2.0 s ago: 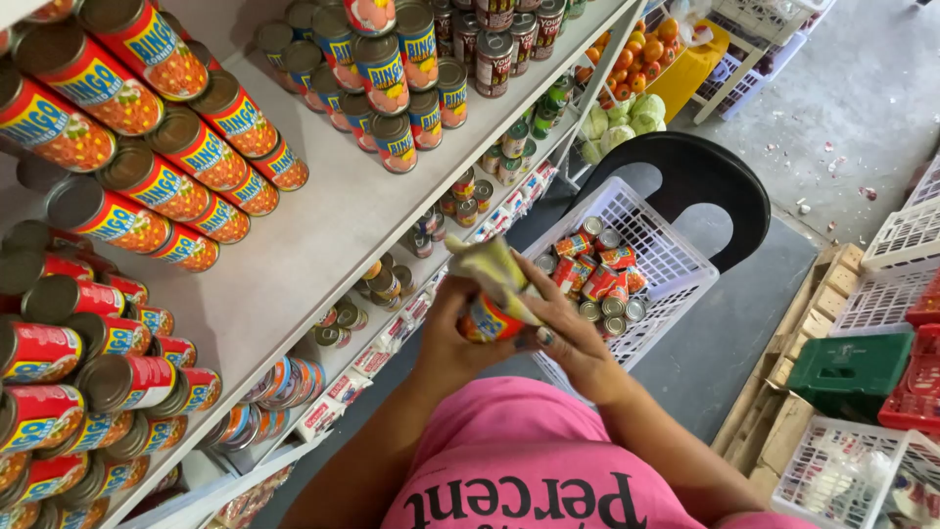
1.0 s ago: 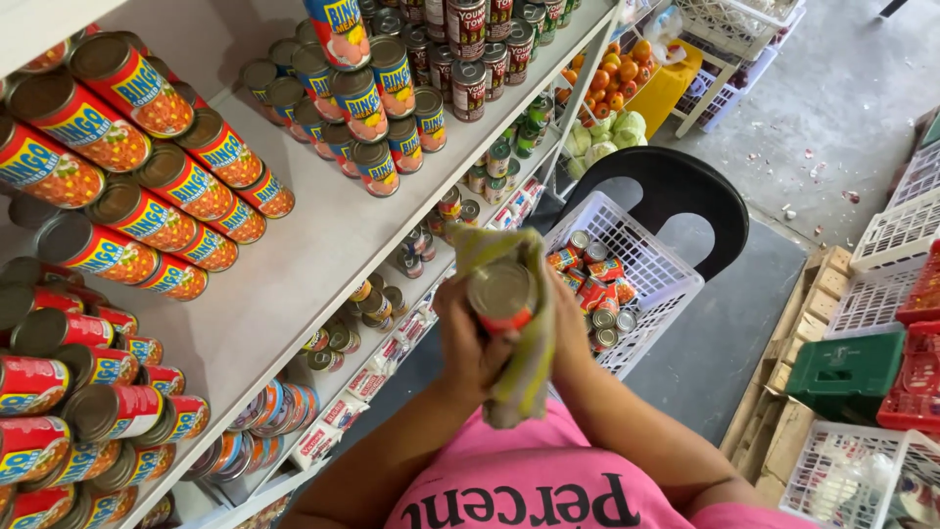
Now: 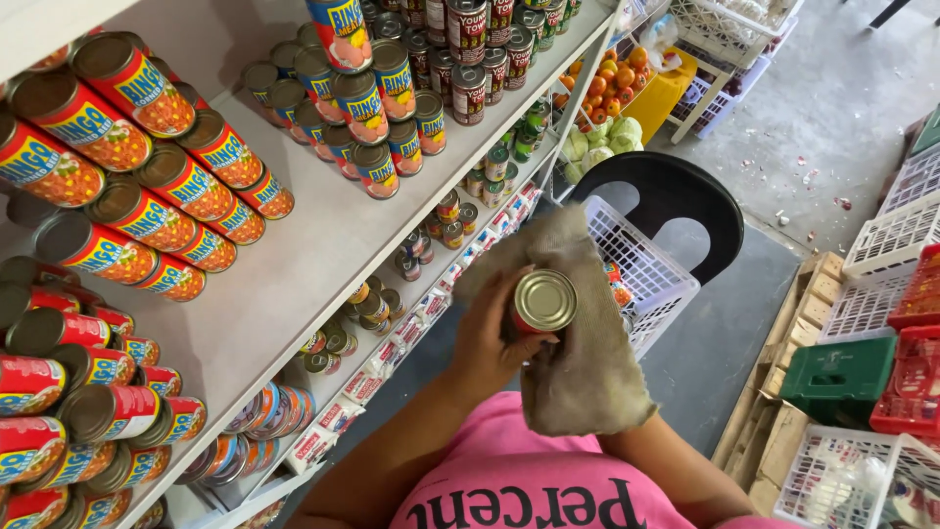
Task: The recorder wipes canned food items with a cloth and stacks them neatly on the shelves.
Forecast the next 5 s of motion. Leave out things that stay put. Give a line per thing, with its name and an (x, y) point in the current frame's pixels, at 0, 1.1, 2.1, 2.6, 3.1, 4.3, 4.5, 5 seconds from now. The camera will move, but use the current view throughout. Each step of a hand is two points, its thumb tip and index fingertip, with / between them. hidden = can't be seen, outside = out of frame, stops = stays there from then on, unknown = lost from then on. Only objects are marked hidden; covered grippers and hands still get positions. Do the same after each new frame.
yellow-striped grey cloth: (576, 338) (542, 299) (527, 316) (538, 318) (532, 317) (543, 354) (540, 341) (590, 337)
red-orange Bingo can: (542, 304) (526, 345) (516, 349) (521, 351) (514, 347) (522, 377) (519, 361) (554, 344)
left hand: (559, 341)/(528, 272) (542, 377)/(542, 336) (526, 418)/(554, 375) (531, 423)/(567, 381) (536, 430)/(543, 404) (533, 425)/(548, 363) (555, 416)/(563, 351) (575, 397)/(574, 327)
right hand: (564, 264)/(525, 271) (526, 302)/(551, 293) (528, 338)/(543, 307) (526, 323)/(561, 300) (540, 333)/(551, 294) (555, 341)/(547, 313) (530, 317)/(554, 315) (580, 340)/(588, 293)

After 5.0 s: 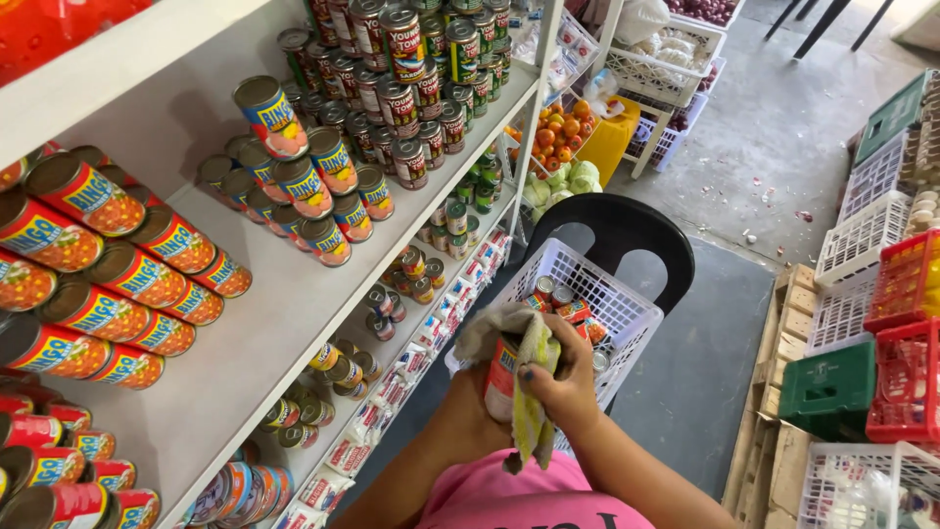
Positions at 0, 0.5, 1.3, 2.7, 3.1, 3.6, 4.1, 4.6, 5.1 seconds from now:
yellow-striped grey cloth: (529, 367) (614, 367) (640, 380) (454, 366) (323, 413) (336, 368) (326, 360) (276, 391) (460, 377)
red-orange Bingo can: (502, 379) (581, 358) (632, 326) (305, 341) (209, 394) (173, 389) (168, 394) (172, 381) (172, 381)
left hand: (528, 429)/(519, 360) (574, 414)/(591, 368) (609, 366)/(605, 330) (345, 368)/(292, 341) (245, 418)/(197, 390) (200, 421)/(134, 402) (202, 419)/(129, 411) (231, 402)/(141, 398) (429, 336)/(426, 334)
right hand: (517, 373)/(524, 325) (627, 361)/(615, 296) (673, 350)/(669, 302) (445, 359)/(428, 323) (236, 414)/(207, 367) (204, 407)/(187, 366) (194, 404)/(178, 370) (228, 371)/(202, 333) (493, 384)/(498, 379)

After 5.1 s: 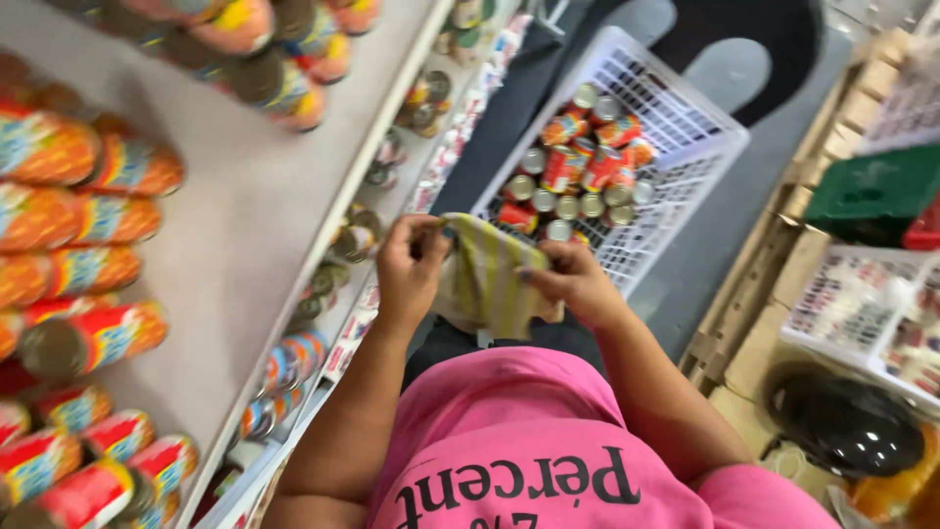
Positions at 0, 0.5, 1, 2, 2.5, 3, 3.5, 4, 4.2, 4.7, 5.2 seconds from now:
yellow-striped grey cloth: (486, 278) (711, 160) (641, 161) (719, 207) (716, 232) (694, 237) (698, 234) (732, 241) (703, 231) (713, 240) (725, 261)
red-orange Bingo can: hidden (637, 158) (616, 165) (605, 232) (597, 220) (607, 226) (603, 216) (616, 216) (602, 207) (620, 198) (627, 197)
left hand: (443, 233)/(440, 228) (589, 285)/(585, 262) (586, 278)/(582, 254) (575, 179)/(596, 174) (569, 177)/(587, 169) (575, 191)/(585, 175) (575, 189)/(581, 171) (591, 172)/(592, 166) (568, 175)/(590, 162) (586, 168)/(593, 150) (589, 147)/(610, 145)
right hand: (526, 279)/(532, 274) (650, 190)/(666, 176) (592, 192)/(621, 152) (740, 263)/(731, 259) (702, 289)/(697, 286) (678, 321)/(671, 318) (679, 309)/(682, 303) (728, 300)/(714, 297) (677, 317)/(678, 303) (682, 328)/(677, 302) (741, 269)/(745, 260)

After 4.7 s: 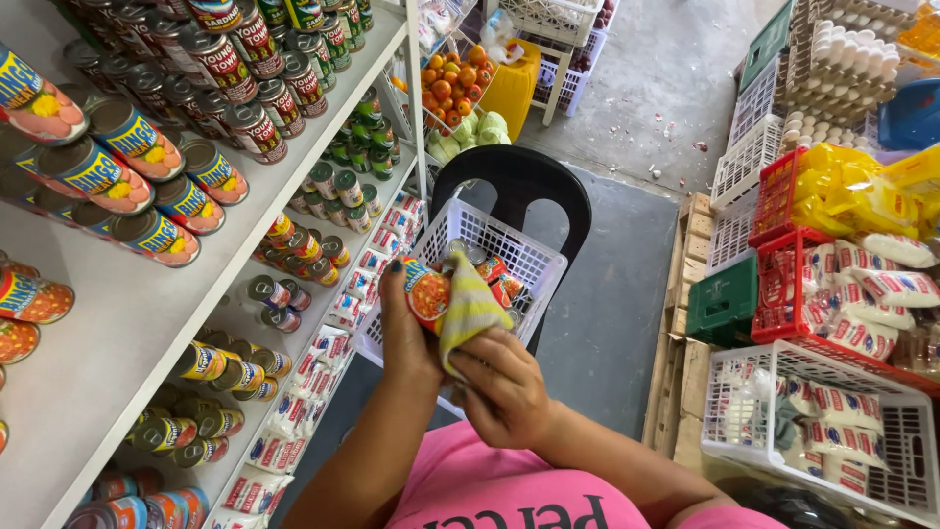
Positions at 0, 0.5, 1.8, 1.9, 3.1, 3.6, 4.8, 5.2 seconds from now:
yellow-striped grey cloth: (470, 309) (487, 326) (475, 310) (474, 303) (483, 330) (470, 308) (460, 344) (517, 314)
red-orange Bingo can: (426, 294) (433, 293) (478, 368) (482, 362) (497, 345) (486, 337) (495, 367) (495, 349)
left hand: (393, 272)/(408, 262) (395, 257)/(421, 259) (460, 334)/(422, 256) (469, 342)/(431, 255) (498, 384)/(498, 328) (512, 365)/(490, 292) (504, 385)/(500, 335) (506, 400)/(512, 345)
right hand: (466, 386)/(449, 360) (503, 332)/(497, 322) (491, 349)/(463, 326) (500, 361)/(470, 339) (532, 345)/(550, 324) (489, 319)/(515, 283) (526, 357)/(495, 275) (514, 338)/(515, 269)

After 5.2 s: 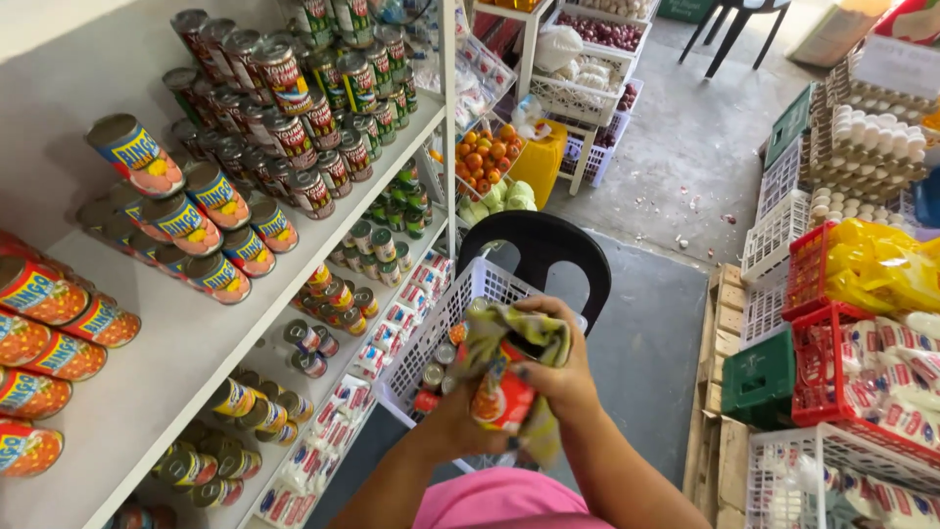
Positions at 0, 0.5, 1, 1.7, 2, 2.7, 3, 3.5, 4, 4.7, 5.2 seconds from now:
yellow-striped grey cloth: (523, 350) (492, 340) (495, 337) (470, 328) (495, 362) (510, 378) (519, 387) (516, 375) (508, 384) (524, 388) (514, 388)
red-orange Bingo can: (505, 388) (494, 378) (484, 377) (472, 359) (475, 366) (477, 357) (486, 366) (478, 360) (482, 347) (498, 387) (463, 347)
left hand: (515, 438)/(522, 385) (503, 417)/(510, 382) (468, 352)/(477, 332) (445, 356)/(429, 320) (440, 363)/(458, 354) (496, 365)/(474, 320) (473, 352)/(478, 322) (496, 349)/(479, 314) (507, 363)/(482, 313) (535, 427)/(501, 349) (501, 368)/(449, 318)
right hand: (519, 372)/(522, 309) (496, 362)/(495, 302) (490, 355)/(513, 302) (492, 399)/(499, 333) (510, 343)/(477, 327) (518, 350)/(499, 326) (511, 332)/(496, 319) (500, 340)/(507, 325) (525, 340)/(499, 338) (495, 341)/(499, 344) (500, 343)/(503, 336)

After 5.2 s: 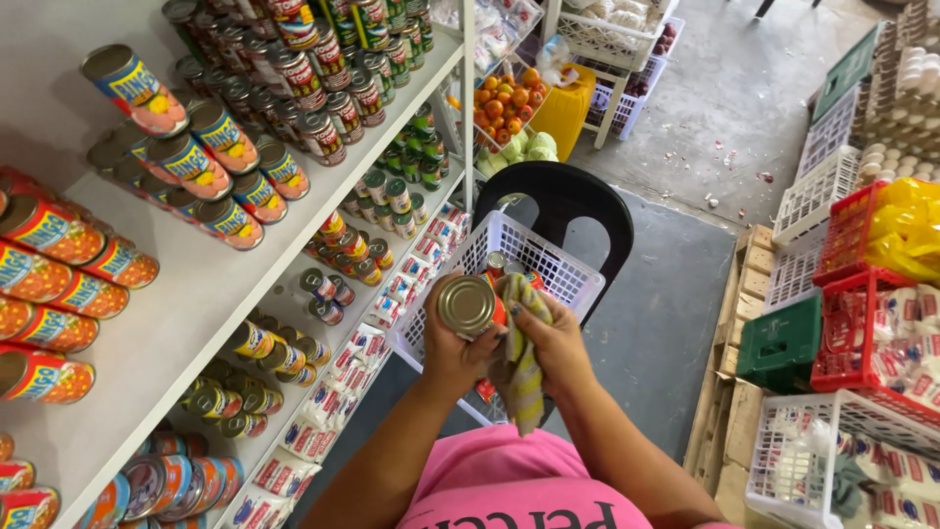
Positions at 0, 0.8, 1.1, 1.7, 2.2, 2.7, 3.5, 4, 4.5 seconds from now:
yellow-striped grey cloth: (523, 350) (408, 365) (253, 398) (190, 388) (182, 395) (180, 388) (357, 381) (470, 361) (459, 354)
red-orange Bingo can: (472, 307) (310, 319) (176, 369) (54, 373) (27, 402) (21, 397) (40, 349) hidden hidden
red-orange Bingo can: hidden hidden hidden (482, 374) (482, 374) (482, 374) (482, 374) (474, 357) (468, 343)
left hand: (510, 330)/(458, 277) (302, 319)/(279, 296) (209, 381)/(158, 343) (59, 434)/outside (57, 453)/outside (55, 457)/outside (345, 381)/(334, 341) (448, 407)/(448, 379) (437, 414)/(437, 382)
right hand: (510, 304)/(514, 297) (395, 339)/(379, 292) (206, 404)/(177, 328) (55, 409)/(58, 343) (34, 433)/(52, 372) (49, 418)/(52, 368) (345, 382)/(357, 353) (445, 366)/(462, 349) (462, 349)/(473, 332)

